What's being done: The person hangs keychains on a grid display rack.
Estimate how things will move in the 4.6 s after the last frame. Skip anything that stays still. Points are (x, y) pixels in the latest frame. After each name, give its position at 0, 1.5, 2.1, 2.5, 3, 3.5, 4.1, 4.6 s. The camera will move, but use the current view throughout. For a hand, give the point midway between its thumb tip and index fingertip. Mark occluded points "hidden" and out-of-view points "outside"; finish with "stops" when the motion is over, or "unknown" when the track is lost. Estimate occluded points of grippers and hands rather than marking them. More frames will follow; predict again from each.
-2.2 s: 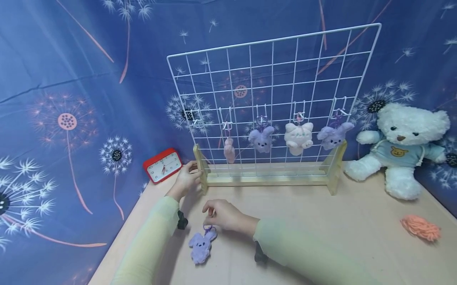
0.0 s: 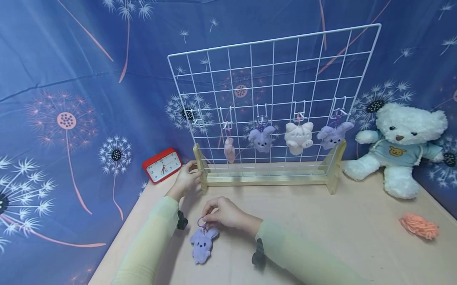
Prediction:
purple plush bunny keychain: (202, 245) (200, 197) (195, 176) (194, 162) (190, 156) (188, 149) (190, 145) (197, 140)
right hand: (206, 222) (203, 178) (199, 153) (198, 140) (198, 135) (198, 127) (200, 124) (203, 123)

